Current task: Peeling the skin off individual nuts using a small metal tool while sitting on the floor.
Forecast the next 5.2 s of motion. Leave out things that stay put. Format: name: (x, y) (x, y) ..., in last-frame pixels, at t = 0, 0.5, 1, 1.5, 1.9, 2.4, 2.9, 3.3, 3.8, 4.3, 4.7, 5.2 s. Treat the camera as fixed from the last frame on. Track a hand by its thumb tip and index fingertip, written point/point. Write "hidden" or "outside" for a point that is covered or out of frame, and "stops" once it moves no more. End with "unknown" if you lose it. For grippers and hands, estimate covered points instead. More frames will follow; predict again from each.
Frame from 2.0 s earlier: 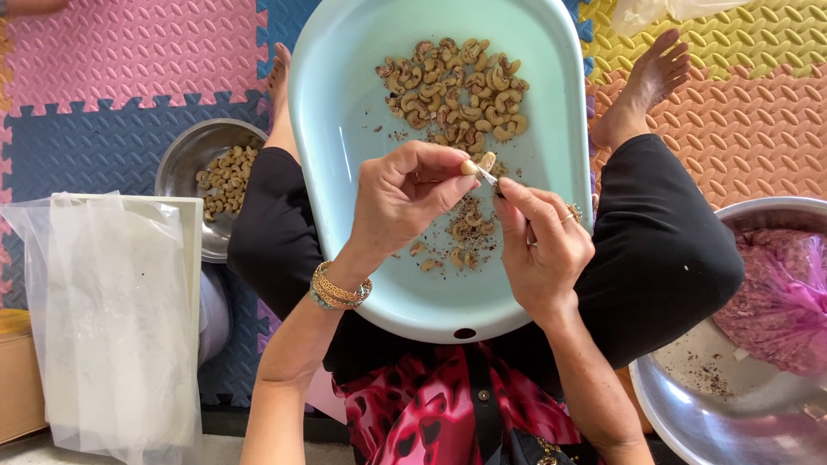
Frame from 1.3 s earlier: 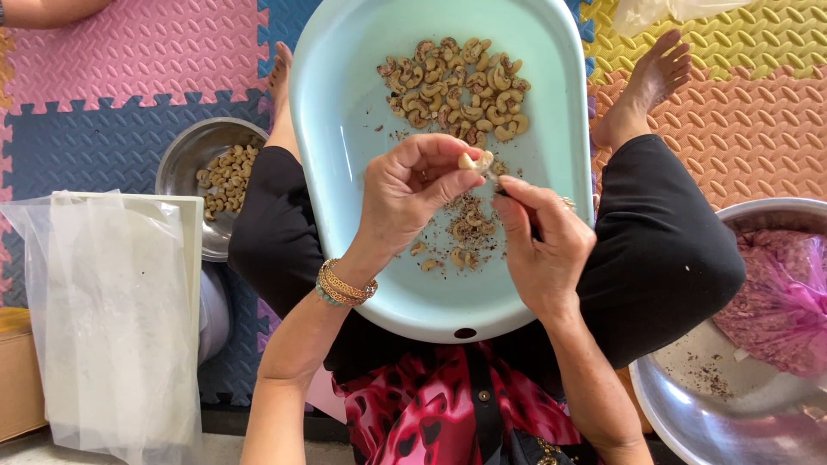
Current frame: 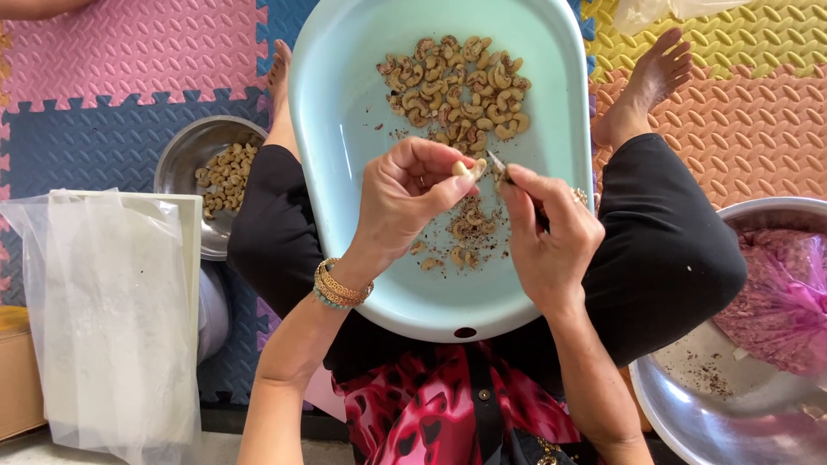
small black-handled peeling knife: (504, 174) (491, 184) (491, 185) (489, 187) (508, 171) (496, 191) (498, 193) (490, 190) (490, 191) (488, 188) (506, 190) (488, 207)
left hand: (470, 181)/(458, 163) (470, 177)/(457, 159) (469, 177)/(456, 160) (470, 180)/(456, 165) (469, 188)/(463, 171) (459, 173)/(461, 149) (459, 178)/(459, 154) (468, 186)/(456, 165) (471, 187)/(454, 172) (470, 190)/(455, 177) (469, 191)/(464, 166) (482, 221)/(476, 165)
right hand: (514, 180)/(512, 169) (498, 192)/(496, 183) (497, 192)/(495, 183) (497, 193)/(494, 181) (514, 181)/(515, 169) (501, 196)/(501, 187) (503, 196)/(501, 185) (499, 196)/(498, 185) (497, 194)/(493, 185) (496, 192)/(495, 182) (511, 196)/(505, 175) (496, 213)/(485, 196)

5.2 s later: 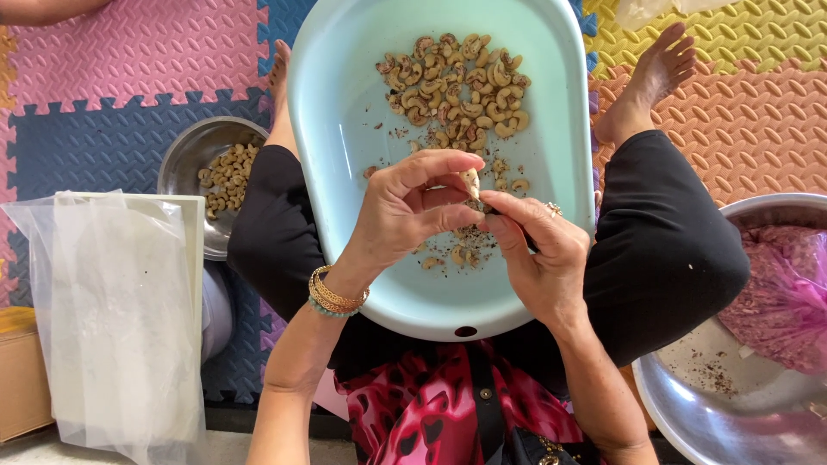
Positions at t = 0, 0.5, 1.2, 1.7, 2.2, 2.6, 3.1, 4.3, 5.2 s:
small black-handled peeling knife: (488, 207) (487, 209) (484, 207) (482, 208) (503, 205) (485, 214) (486, 209) (483, 198) (525, 207)
cashew nut: (472, 183) (469, 191) (465, 192) (461, 198) (458, 195) (461, 185) (463, 183) (467, 193) (482, 187)
left hand: (483, 221)/(477, 164) (476, 219)/(473, 172) (473, 221)/(470, 174) (465, 225)/(468, 180) (462, 220)/(468, 174) (466, 215)/(463, 170) (470, 209)/(459, 167) (457, 204)/(467, 173) (466, 194)/(471, 166)
right hand: (497, 212)/(486, 196) (500, 213)/(492, 202) (499, 210)/(489, 198) (497, 210)/(483, 202) (512, 207)/(504, 194) (492, 216)/(486, 208) (492, 210)/(487, 200) (494, 202)/(490, 194) (502, 193)/(504, 186)

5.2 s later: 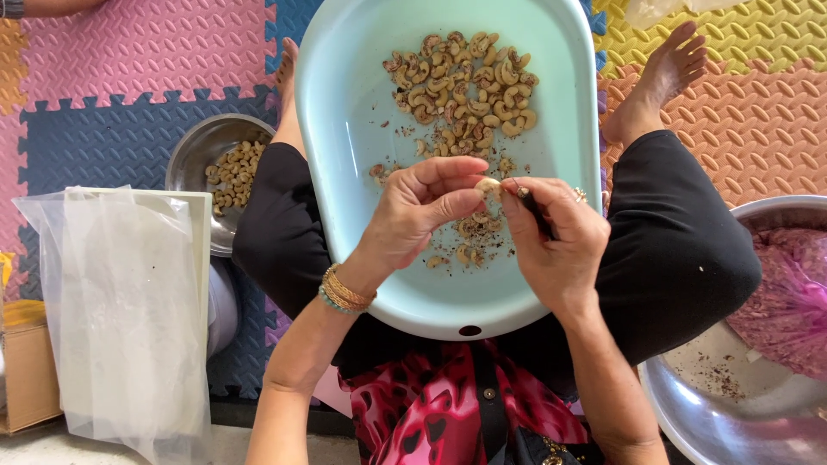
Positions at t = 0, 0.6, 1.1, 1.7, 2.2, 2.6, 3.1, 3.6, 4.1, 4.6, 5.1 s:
small black-handled peeling knife: (532, 207) (496, 212) (497, 208) (493, 198) (497, 196) (498, 197) (497, 196) (493, 199) (493, 193) (521, 192) (497, 190)
cashew nut: (488, 186) (482, 192) (483, 187) (478, 181) (480, 176) (481, 178) (479, 170) (476, 175) (477, 173) (484, 177) (465, 167)
left hand: (473, 193)/(478, 164) (465, 206)/(474, 174) (473, 204)/(476, 175) (472, 197)/(471, 168) (465, 188)/(471, 164) (469, 189)/(472, 162) (470, 185)/(471, 154) (472, 191)/(469, 159) (475, 194)/(468, 165) (471, 195)/(468, 167) (444, 177)/(452, 150)
right hand: (508, 192)/(511, 185) (504, 217)/(490, 201) (500, 210)/(493, 195) (496, 200)/(495, 186) (509, 198)/(490, 190) (509, 198)/(490, 198) (503, 198)/(496, 186) (494, 200)/(490, 191) (494, 193)/(498, 185) (493, 183)/(499, 165) (498, 197)/(485, 174)

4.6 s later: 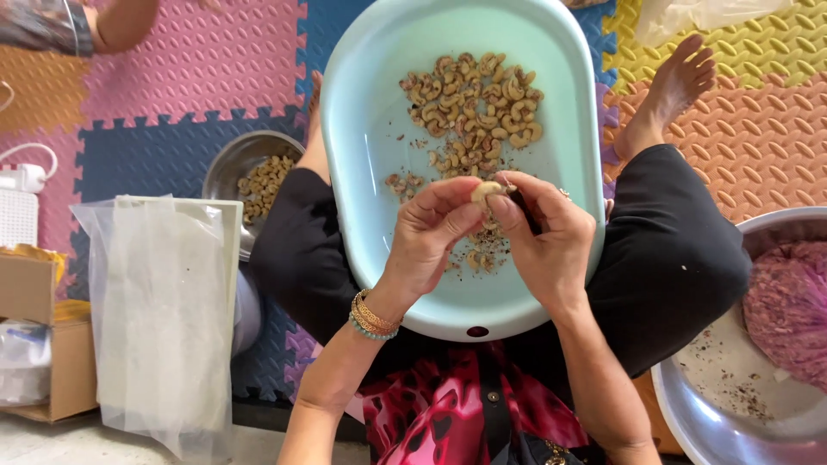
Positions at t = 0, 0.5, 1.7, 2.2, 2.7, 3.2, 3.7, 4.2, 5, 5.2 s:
small black-handled peeling knife: (522, 207) (498, 204) (495, 196) (501, 198) (505, 203) (527, 226) (523, 245) (504, 248) (484, 265) (484, 261)
cashew nut: (487, 192) (469, 183) (478, 181) (488, 184) (491, 188) (485, 195) (483, 211) (452, 226) (461, 245) (461, 244)
left hand: (475, 210)/(472, 183) (450, 193)/(457, 168) (465, 195)/(468, 170) (473, 195)/(476, 170) (474, 201)/(479, 178) (467, 205)/(474, 181) (477, 229)/(483, 198) (453, 239)/(451, 212) (460, 265)/(460, 224) (460, 264)/(460, 224)
right hand: (496, 198)/(501, 182) (499, 211)/(486, 190) (497, 199)/(487, 186) (501, 201)/(495, 188) (504, 204)/(497, 192) (495, 220)/(506, 199) (499, 218)/(502, 211) (475, 246)/(478, 229) (492, 265)/(482, 253) (494, 261)/(484, 250)

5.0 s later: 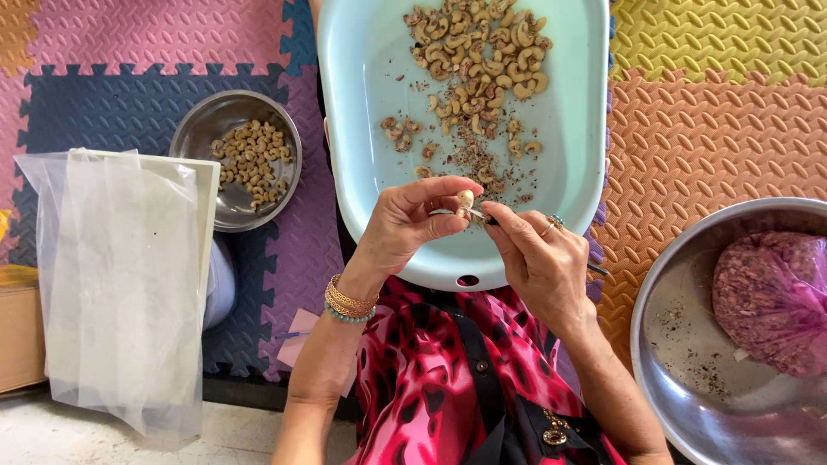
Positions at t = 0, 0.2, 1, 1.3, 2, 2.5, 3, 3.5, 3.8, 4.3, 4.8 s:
small black-handled peeling knife: (490, 221) (489, 218) (502, 206) (508, 208) (467, 234) (462, 238) (455, 235) (509, 216) (508, 221) (527, 221) (526, 197)
cashew nut: (465, 201) (466, 200) (437, 180) (391, 181) (429, 220) (434, 223) (434, 221) (351, 179) (231, 151) hidden hidden
left hand: (463, 222)/(466, 179) (463, 221)/(466, 179) (431, 189)/(434, 165) (411, 194)/(391, 168) (449, 244)/(440, 205) (449, 243)/(443, 206) (449, 243)/(442, 205) (367, 185)/(353, 157) (256, 153)/(202, 141) (290, 174)/(279, 165) (503, 84)/(502, 93)
right hand: (498, 222)/(489, 209) (499, 219)/(490, 206) (505, 215)/(496, 195) (505, 218)/(496, 202) (472, 239)/(460, 223) (472, 238)/(460, 226) (465, 237)/(460, 227) (510, 222)/(504, 209) (507, 224)/(500, 213) (517, 220)/(512, 208) (531, 208)/(526, 192)

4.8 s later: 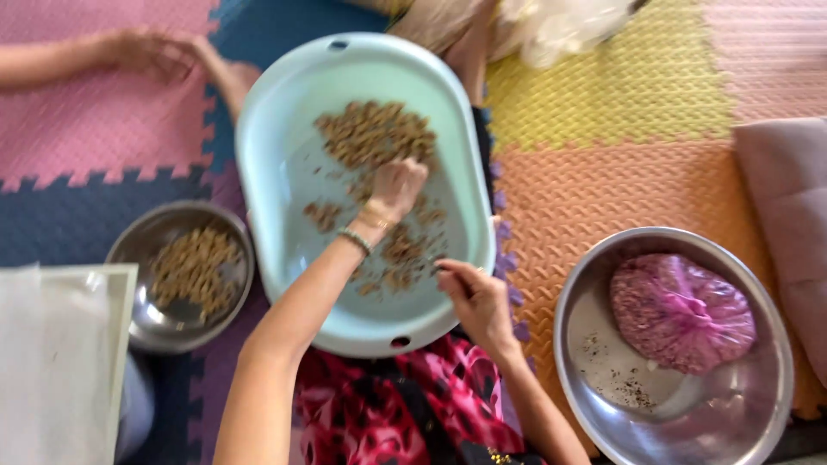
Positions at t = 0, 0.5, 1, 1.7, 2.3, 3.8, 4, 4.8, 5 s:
small black-handled peeling knife: (438, 269) (451, 251) (415, 258) (411, 256) (411, 272) (406, 277) (404, 277) (407, 270) (400, 274)
cashew nut: hidden (384, 216) (380, 252) (373, 260) (393, 268) (387, 266) (386, 265) (378, 264) (379, 263)
left hand: (414, 178)/(416, 185) (371, 215)/(383, 200) (370, 259)/(377, 240) (366, 263)/(370, 242) (386, 283)/(389, 250) (394, 285)/(383, 260) (394, 283)/(381, 259) (388, 279)/(373, 260) (390, 280)/(373, 258)
right hand: (443, 277)/(437, 264) (456, 261)/(448, 246) (418, 268)/(408, 256) (418, 266)/(410, 257) (421, 277)/(410, 268) (413, 279)/(410, 272) (410, 278)/(407, 271) (412, 272)/(409, 263) (407, 277)/(404, 269)

